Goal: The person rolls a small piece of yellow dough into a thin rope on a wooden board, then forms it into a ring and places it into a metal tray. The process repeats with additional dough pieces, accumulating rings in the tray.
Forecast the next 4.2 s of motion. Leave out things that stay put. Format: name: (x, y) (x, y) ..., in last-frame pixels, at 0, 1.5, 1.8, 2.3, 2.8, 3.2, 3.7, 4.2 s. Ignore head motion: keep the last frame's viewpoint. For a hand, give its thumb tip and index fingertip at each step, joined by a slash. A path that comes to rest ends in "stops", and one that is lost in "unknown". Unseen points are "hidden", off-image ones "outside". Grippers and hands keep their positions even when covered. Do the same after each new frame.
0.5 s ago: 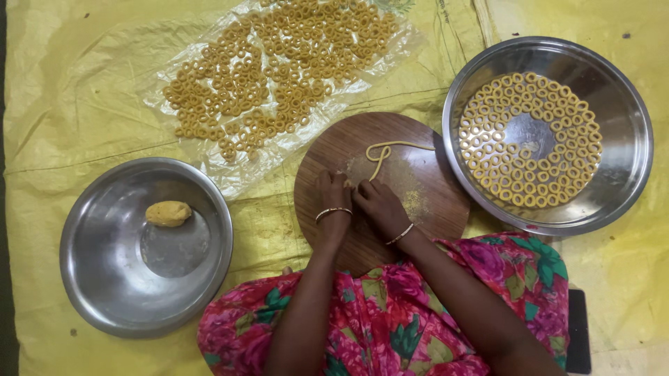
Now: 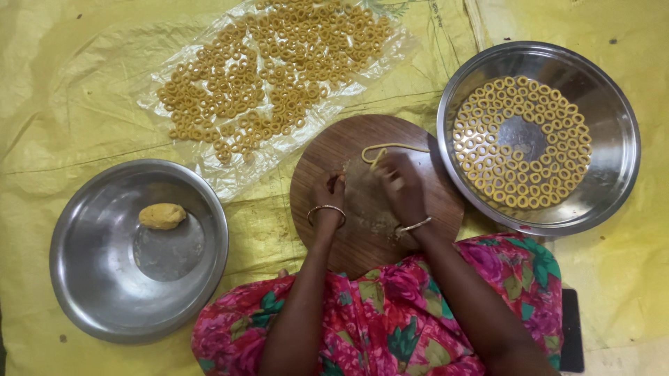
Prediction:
small yellow dough rings: (342, 178) (364, 185) (363, 186) (363, 188) (360, 185) (350, 175) (361, 183) (362, 183)
left hand: (343, 178)/(343, 175) (358, 178)/(361, 177) (359, 179)/(361, 179) (362, 184)/(363, 182) (363, 182)/(356, 177) (347, 172)/(346, 168) (358, 179)/(359, 176) (361, 179)/(358, 175)
right hand: (382, 173)/(384, 167) (373, 182)/(371, 180) (371, 184)/(370, 181) (377, 179)/(374, 173) (370, 189)/(371, 180) (369, 192)/(365, 181) (372, 182)/(368, 176) (371, 185)/(368, 177)

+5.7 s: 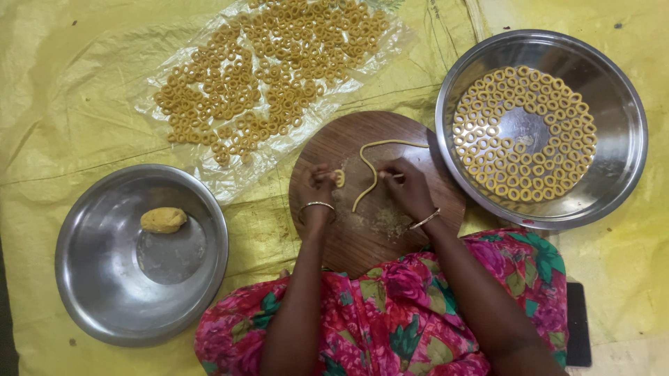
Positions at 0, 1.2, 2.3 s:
thin yellow dough rope: (364, 155) (368, 148) (377, 145)
small yellow dough rings: (339, 178) hidden (362, 188)
left hand: (336, 174)/(327, 166) (353, 178)/(353, 175) (361, 183)/(361, 177)
right hand: (379, 179)/(378, 172) (384, 184)/(380, 179) (370, 185)/(367, 180)

